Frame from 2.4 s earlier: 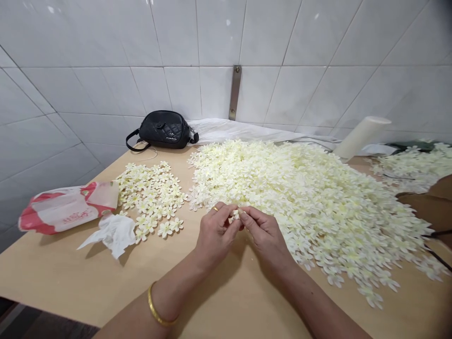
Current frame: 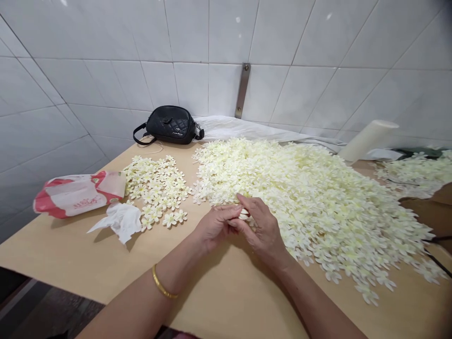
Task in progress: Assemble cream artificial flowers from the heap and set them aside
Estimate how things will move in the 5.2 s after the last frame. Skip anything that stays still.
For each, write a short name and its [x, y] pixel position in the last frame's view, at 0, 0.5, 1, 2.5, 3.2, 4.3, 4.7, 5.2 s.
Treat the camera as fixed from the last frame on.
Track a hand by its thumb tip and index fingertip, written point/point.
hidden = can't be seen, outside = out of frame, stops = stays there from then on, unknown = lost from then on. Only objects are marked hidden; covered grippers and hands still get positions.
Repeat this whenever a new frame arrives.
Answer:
cream artificial flower: [244, 215] [244, 207] [241, 213] [245, 212] [243, 213] [245, 212] [252, 223] [251, 219]
left hand: [242, 208]/[242, 214] [242, 203]/[247, 216] [241, 210]/[239, 214] [237, 200]/[242, 214] [243, 205]/[237, 215] [252, 216]/[244, 217] [253, 228]/[249, 225] [249, 217]/[242, 222]
right hand: [237, 218]/[237, 197] [247, 211]/[246, 212] [239, 222]/[234, 205] [243, 217]/[246, 215] [248, 214]/[248, 219] [253, 211]/[251, 224] [254, 212]/[257, 226] [256, 213]/[256, 224]

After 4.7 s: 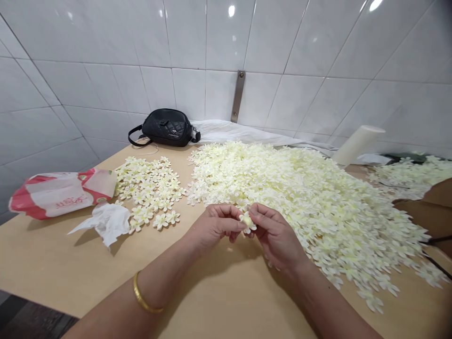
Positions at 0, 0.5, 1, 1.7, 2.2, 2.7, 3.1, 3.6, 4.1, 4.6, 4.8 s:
cream artificial flower: [247, 221] [246, 217] [241, 216] [240, 218] [237, 219] [239, 206] [235, 212] [237, 215] [235, 213] [241, 215] [245, 214]
left hand: [248, 226]/[244, 223] [244, 215]/[236, 221] [239, 217]/[237, 222] [241, 219]/[241, 221] [240, 213]/[239, 218] [237, 205]/[238, 202] [239, 214]/[241, 202] [239, 217]/[239, 207] [231, 214]/[232, 207] [243, 218]/[241, 224] [244, 217]/[242, 220]
right hand: [249, 209]/[253, 224] [251, 210]/[252, 223] [247, 218]/[238, 214] [243, 218]/[242, 229] [243, 216]/[240, 220] [252, 220]/[237, 212] [246, 218]/[236, 215] [248, 218]/[239, 223] [252, 207]/[250, 212] [249, 210]/[246, 216] [255, 203]/[244, 208]

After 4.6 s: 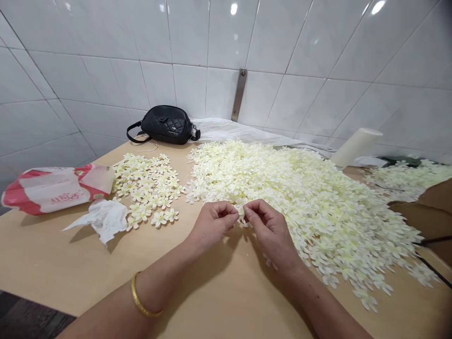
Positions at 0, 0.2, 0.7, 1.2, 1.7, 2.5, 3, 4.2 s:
left hand: [243, 217]/[240, 223] [244, 215]/[241, 219] [239, 207]/[235, 215] [240, 206]/[235, 219] [241, 204]/[239, 221] [229, 194]/[232, 212] [237, 201]/[233, 215] [245, 214]/[239, 217]
right hand: [248, 209]/[246, 215] [255, 202]/[243, 207] [249, 207]/[250, 218] [245, 209]/[246, 222] [247, 207]/[248, 218] [252, 218]/[237, 213] [249, 222]/[234, 219] [250, 206]/[249, 214]

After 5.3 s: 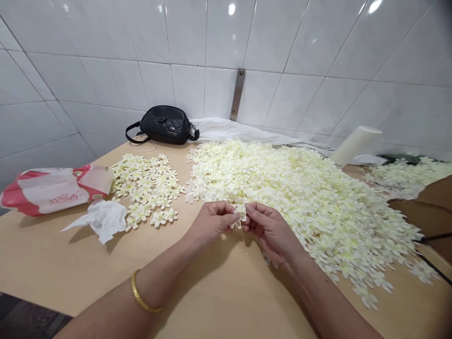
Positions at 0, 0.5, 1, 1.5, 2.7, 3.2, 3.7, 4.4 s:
cream artificial flower: [239, 215] [233, 216] [238, 213] [236, 212] [229, 214] [237, 215] [233, 213] [231, 214]
left hand: [244, 214]/[237, 221] [219, 186]/[232, 208] [240, 208]/[234, 217] [235, 205]/[230, 214] [235, 211]/[234, 210] [238, 210]/[234, 210] [234, 208]/[228, 203] [231, 206]/[231, 206]
right hand: [247, 207]/[248, 218] [254, 204]/[257, 209] [246, 208]/[246, 219] [245, 205]/[243, 214] [244, 225]/[230, 222] [285, 182]/[282, 189] [292, 171]/[287, 170] [244, 224]/[231, 224]

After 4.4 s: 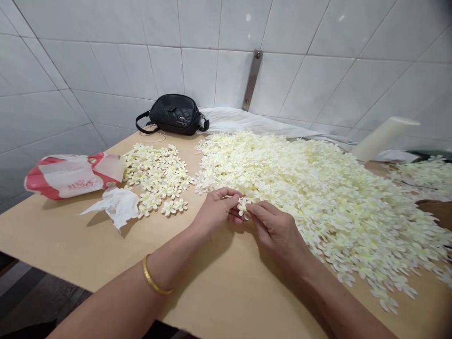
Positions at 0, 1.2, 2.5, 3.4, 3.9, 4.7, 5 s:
cream artificial flower: [243, 206] [248, 207] [248, 211] [252, 211] [251, 208] [246, 207] [243, 206]
left hand: [243, 198]/[244, 198] [247, 209]/[245, 198] [248, 210]/[247, 202] [248, 216]/[246, 201] [248, 209]/[245, 205] [245, 208]/[242, 200] [246, 211]/[244, 198]
right hand: [256, 217]/[243, 216] [291, 188]/[286, 196] [255, 218]/[247, 220] [259, 210]/[260, 221] [279, 199]/[278, 207] [320, 169]/[310, 171] [256, 212]/[246, 208]

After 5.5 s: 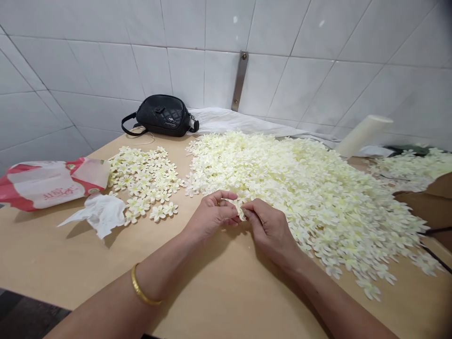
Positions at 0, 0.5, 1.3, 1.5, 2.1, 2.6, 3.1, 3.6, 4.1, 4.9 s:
left hand: [241, 216]/[238, 199] [239, 213]/[238, 199] [234, 206]/[231, 195] [233, 209]/[233, 197] [239, 211]/[237, 197] [239, 214]/[236, 198] [240, 208]/[236, 195] [239, 210]/[236, 196] [235, 207]/[234, 195] [235, 208]/[232, 199]
right hand: [249, 211]/[242, 217] [251, 207]/[249, 213] [284, 147]/[278, 144] [269, 174]/[261, 174] [248, 211]/[239, 216] [247, 211]/[238, 217] [250, 210]/[239, 211] [249, 211]/[240, 214] [255, 201]/[252, 206] [290, 175]/[282, 174]

